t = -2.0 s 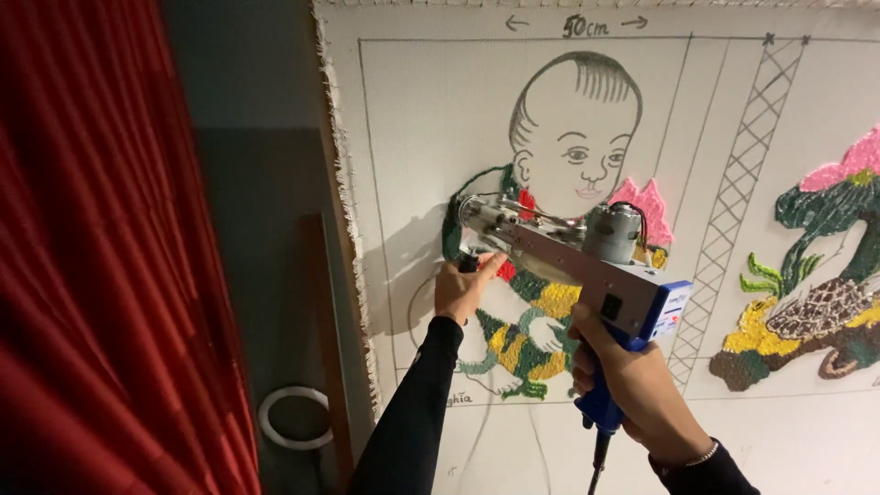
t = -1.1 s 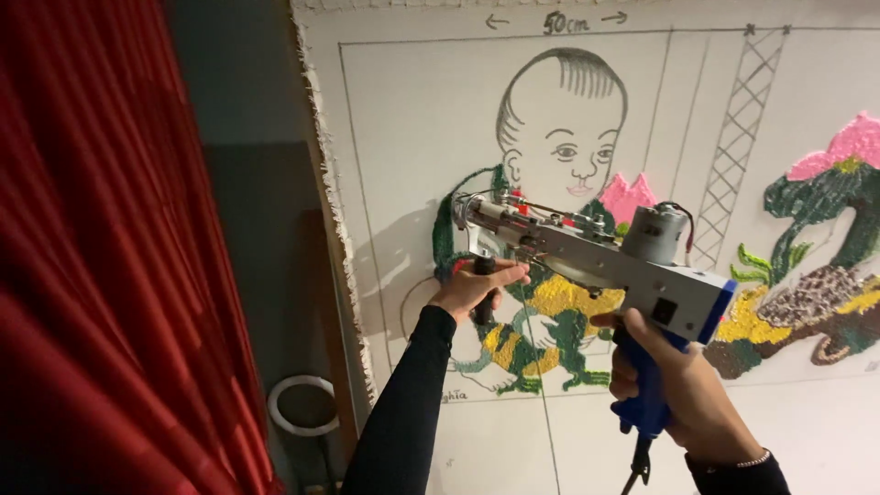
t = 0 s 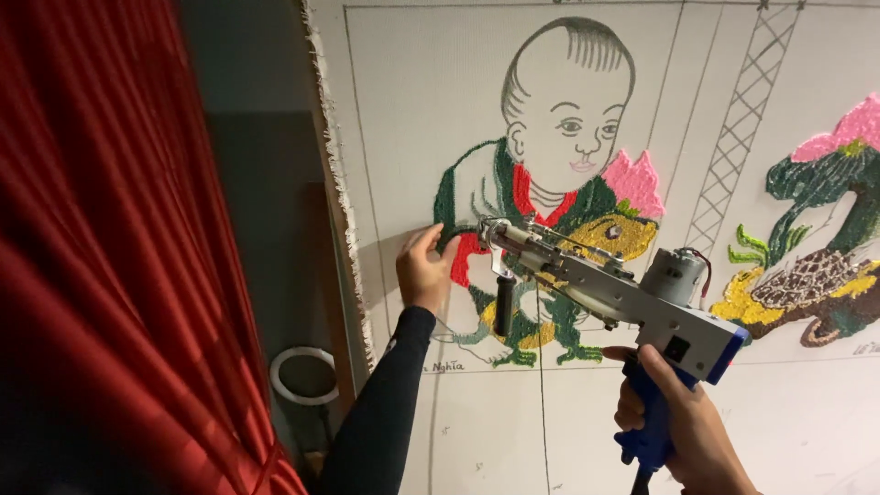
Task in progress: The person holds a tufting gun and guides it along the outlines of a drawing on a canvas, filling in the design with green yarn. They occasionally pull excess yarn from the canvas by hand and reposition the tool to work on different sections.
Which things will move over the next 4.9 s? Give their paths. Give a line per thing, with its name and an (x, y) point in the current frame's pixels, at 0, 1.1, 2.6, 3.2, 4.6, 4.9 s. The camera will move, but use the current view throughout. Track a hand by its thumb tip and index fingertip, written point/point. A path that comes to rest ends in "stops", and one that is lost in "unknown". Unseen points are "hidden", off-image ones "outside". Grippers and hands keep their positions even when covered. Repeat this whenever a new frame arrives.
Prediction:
blue and silver tufting gun: (638, 307) (617, 302) (605, 288) (584, 283) (545, 297) (549, 290)
green yarn strand: (542, 406) (532, 416) (515, 418) (513, 415) (513, 395) (513, 395)
left hand: (457, 237)/(440, 225) (520, 293)/(527, 302) (519, 295)/(519, 307) (507, 286)/(511, 293) (467, 274)/(451, 290) (470, 267)/(450, 285)
right hand: (645, 347)/(608, 354) (648, 346)/(601, 356) (624, 324)/(584, 339) (583, 322)/(562, 336) (519, 344)/(535, 365) (522, 333)/(536, 359)

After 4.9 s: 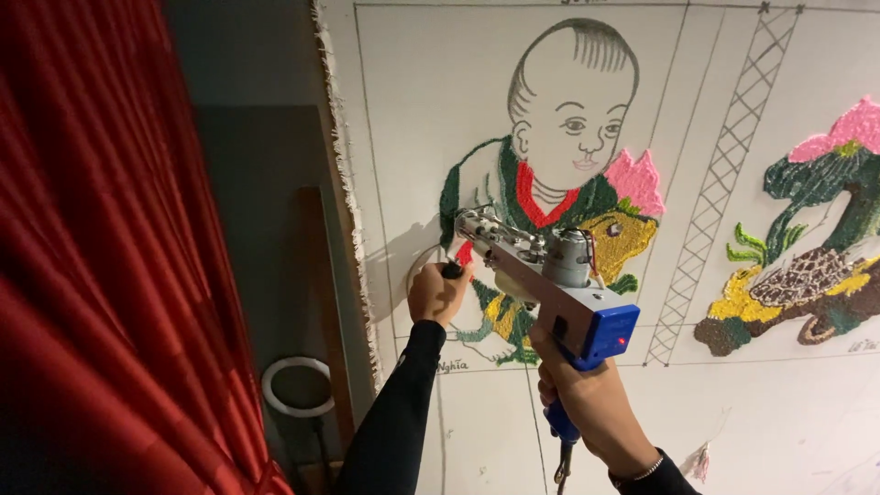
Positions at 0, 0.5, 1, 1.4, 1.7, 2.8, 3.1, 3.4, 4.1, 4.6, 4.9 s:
blue and silver tufting gun: (555, 289) (558, 279) (569, 273) (567, 263) (568, 261) (581, 253) (583, 256) (582, 254) (583, 256) (574, 248) (572, 247)
green yarn strand: (533, 412) (533, 412) (533, 412) (533, 412) (533, 412) (533, 412) (558, 408) (559, 403) (522, 389) stops
left hand: (472, 265)/(452, 284) (472, 256)/(445, 268) (477, 251)/(446, 262) (475, 241)/(450, 259) (473, 239)/(451, 257) (546, 346)/(524, 327) (574, 470)/(570, 478) (576, 363)/(576, 347) (508, 301)/(475, 323) (495, 249)/(469, 277) (483, 241)/(463, 264)
right hand: (532, 334)/(546, 360) (538, 325)/(544, 342) (546, 313)/(555, 335) (548, 305)/(544, 321) (548, 301)/(553, 320) (572, 296)/(557, 311) (572, 295)/(556, 314) (574, 295)/(558, 312) (572, 298)/(558, 315) (566, 293)/(554, 312) (557, 291)/(553, 312)

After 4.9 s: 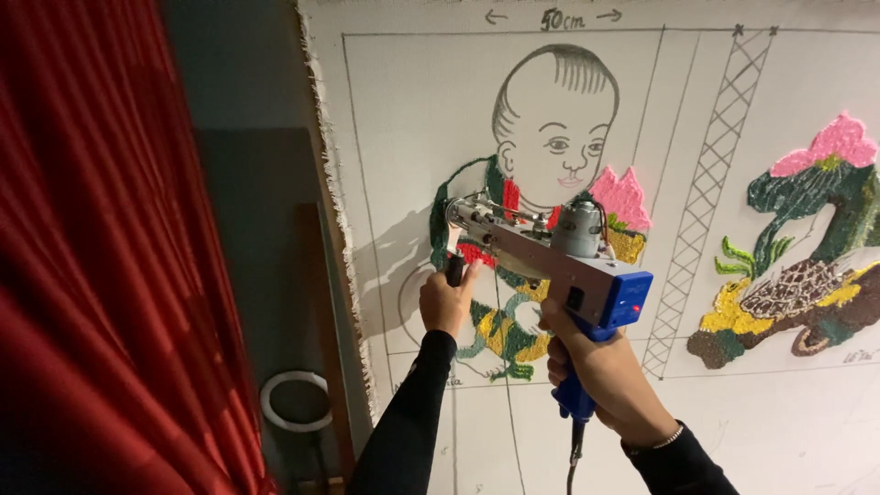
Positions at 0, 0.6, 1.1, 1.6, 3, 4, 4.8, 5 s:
blue and silver tufting gun: (564, 267) (561, 261) (562, 250) (561, 244) (625, 301) (487, 349) (503, 344) (489, 337)
green yarn strand: (510, 406) (510, 406) (510, 406) (510, 406) (543, 431) (430, 448) (462, 456) (463, 462)
left hand: (479, 263)/(461, 286) (473, 256)/(449, 280) (470, 245)/(453, 275) (467, 241)/(443, 267) (516, 310)/(525, 310) (408, 386)/(419, 391) (432, 381)/(445, 380) (422, 374)/(435, 376)
right hand: (548, 310)/(546, 331) (543, 302)/(543, 325) (545, 284)/(545, 310) (546, 281)/(545, 311) (658, 332)/(614, 344) (458, 204)/(464, 209) (515, 266)/(510, 267) (507, 281)/(496, 266)

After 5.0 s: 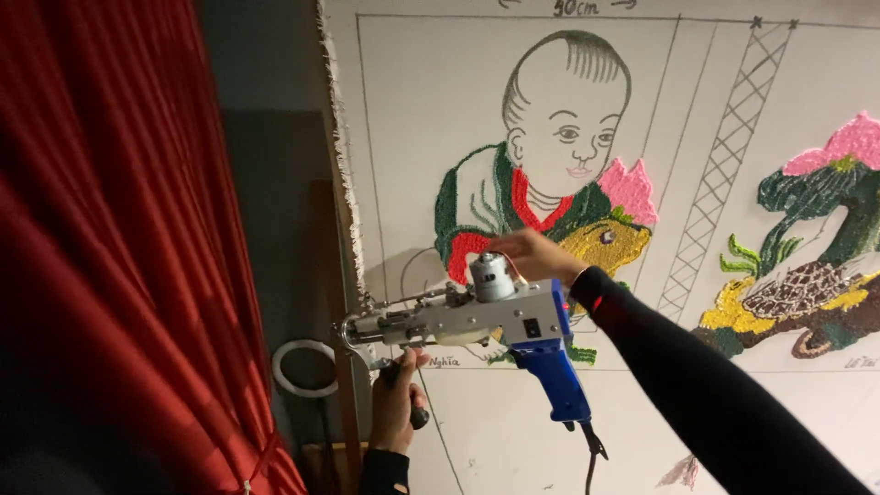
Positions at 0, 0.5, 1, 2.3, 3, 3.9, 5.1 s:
blue and silver tufting gun: (478, 322) (539, 317) (468, 293) (592, 312) (635, 307) (621, 288) (557, 313)
green yarn strand: (443, 440) (483, 425) (535, 449) (488, 422) stops
left hand: (409, 353)/(422, 356) (459, 333)/(470, 335) (396, 334)/(407, 335) (490, 318)/(498, 322) (523, 309)/(526, 322) (526, 293)/(519, 310) (463, 278)/(446, 289)
right hand: (501, 267)/(492, 252) outside outside (647, 375)/(609, 366) (654, 355)/(632, 369) (628, 334)/(612, 344) (526, 364)/(529, 369)

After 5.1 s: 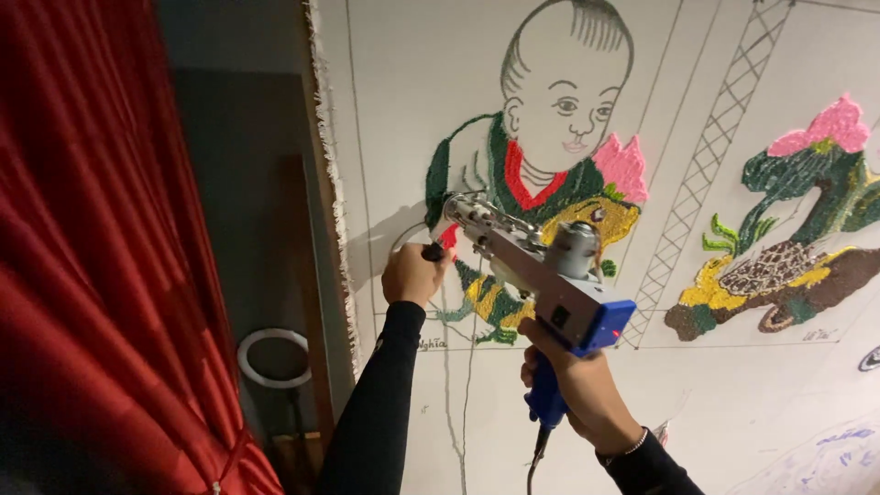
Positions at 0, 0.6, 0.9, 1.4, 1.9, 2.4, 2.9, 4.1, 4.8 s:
blue and silver tufting gun: (550, 282) (544, 275) (544, 273) (548, 265) (556, 248) (559, 241) (559, 235) (583, 230) (633, 264)
green yarn strand: (467, 392) (467, 392) (467, 392) (467, 392) (467, 392) (467, 392) (467, 392) (506, 383) (526, 388)
left hand: (453, 250)/(434, 261) (452, 254)/(436, 258) (454, 252)/(437, 261) (452, 241)/(437, 253) (456, 230)/(430, 242) (457, 225)/(431, 241) (457, 217)/(433, 237) (480, 206)/(475, 218) (525, 242)/(523, 238)
right hand: (524, 330)/(525, 336) (518, 322)/(530, 334) (518, 319)/(532, 335) (522, 315)/(532, 324) (527, 299)/(538, 312) (528, 291)/(536, 303) (530, 283)/(536, 294) (561, 279)/(545, 284) (641, 315)/(599, 315)

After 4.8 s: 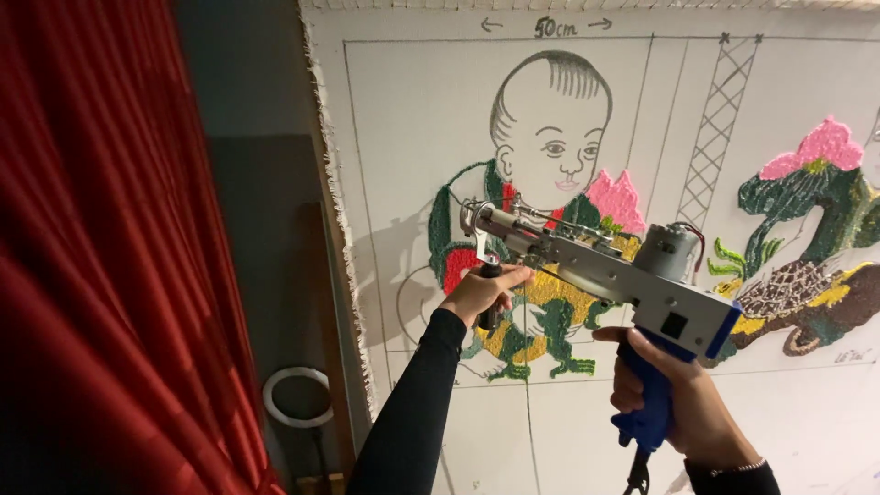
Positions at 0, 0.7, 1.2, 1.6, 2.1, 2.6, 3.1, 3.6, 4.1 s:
blue and silver tufting gun: (626, 285) (613, 302) (605, 301) (603, 297) (560, 317) (573, 299) (566, 312) (564, 307) (564, 294)
green yarn strand: (529, 406) (515, 410) (511, 416) (515, 418) (496, 415) (489, 412) (494, 413) (494, 413) (515, 415)
left hand: (524, 271)/(524, 267) (524, 307)/(526, 313) (522, 318)/(520, 323) (525, 314)/(522, 319) (506, 305)/(502, 307) (499, 291)/(501, 302) (495, 293)/(493, 305) (492, 288)/(490, 296) (489, 278)/(487, 294)
right hand: (634, 331)/(596, 334) (625, 348)/(592, 355) (612, 338)/(581, 353) (611, 341)/(581, 351) (569, 362)/(582, 352) (561, 352)/(573, 366) (548, 359)/(560, 369) (546, 355)/(558, 368) (544, 344)/(556, 356)

